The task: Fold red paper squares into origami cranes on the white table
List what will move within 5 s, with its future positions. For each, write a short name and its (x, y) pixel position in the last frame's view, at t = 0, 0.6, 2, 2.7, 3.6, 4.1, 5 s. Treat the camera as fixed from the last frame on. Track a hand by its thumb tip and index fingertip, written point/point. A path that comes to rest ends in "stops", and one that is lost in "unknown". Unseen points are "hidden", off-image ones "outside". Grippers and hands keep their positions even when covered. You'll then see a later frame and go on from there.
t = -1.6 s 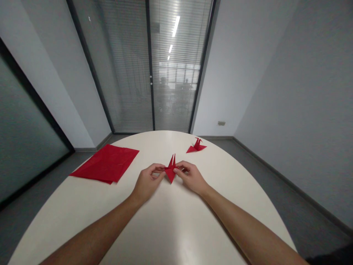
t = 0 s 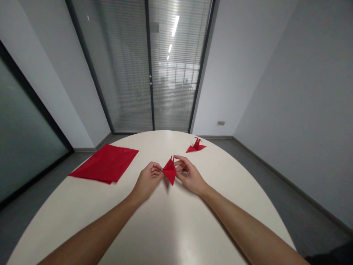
right hand: (175, 173)/(173, 158) (180, 167)/(175, 158) (179, 167)/(177, 165) (178, 167)/(177, 167) stops

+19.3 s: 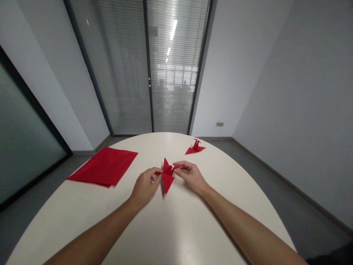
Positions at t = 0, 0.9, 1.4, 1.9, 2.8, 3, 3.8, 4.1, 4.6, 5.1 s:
red origami crane: (168, 174) (167, 174) (172, 168) (201, 158) (200, 158) (199, 157) (198, 155) stops
red paper square: (105, 166) (105, 166) (105, 166) (105, 166) (105, 166) (105, 166) (108, 171) (108, 171) (112, 172) (113, 172)
left hand: (161, 175)/(165, 172) (163, 174)/(163, 174) (163, 172)/(163, 171) (153, 176)/(154, 176) (157, 178)/(159, 179) (150, 176)/(153, 172) (144, 176)/(140, 168) (144, 176)/(141, 169) (147, 179)/(144, 172) (147, 180)/(145, 172)
right hand: (174, 170)/(173, 166) (180, 162)/(177, 161) (174, 171)/(178, 159) (199, 162)/(206, 158) (202, 161)/(205, 163) (204, 164)/(205, 162) (196, 167)/(192, 164) (192, 168)/(190, 165) (190, 165)/(192, 158) (197, 163)/(198, 155)

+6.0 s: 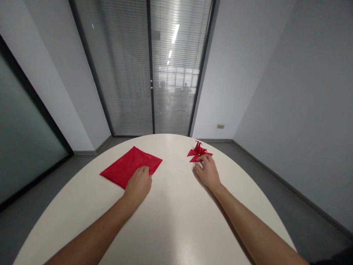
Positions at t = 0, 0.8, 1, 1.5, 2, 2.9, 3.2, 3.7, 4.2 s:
red paper square: (132, 167) (168, 170) (174, 176) (174, 190) (176, 192) (174, 190) (175, 190) (175, 190) (168, 185)
left hand: (148, 174)/(149, 171) (170, 184)/(171, 186) (170, 182)/(172, 181) (158, 178)/(160, 169) (160, 169)/(158, 159) (163, 178)/(162, 168) (173, 186)/(175, 174) (161, 179)/(162, 167) (163, 179)/(161, 168)
right hand: (199, 165)/(197, 162) (191, 161)/(189, 164) (198, 157)/(193, 158) (169, 191)/(168, 175) (167, 200)/(168, 175) (168, 196)/(171, 173) (173, 193)/(171, 173) (176, 189)/(178, 169) (174, 202)/(170, 176)

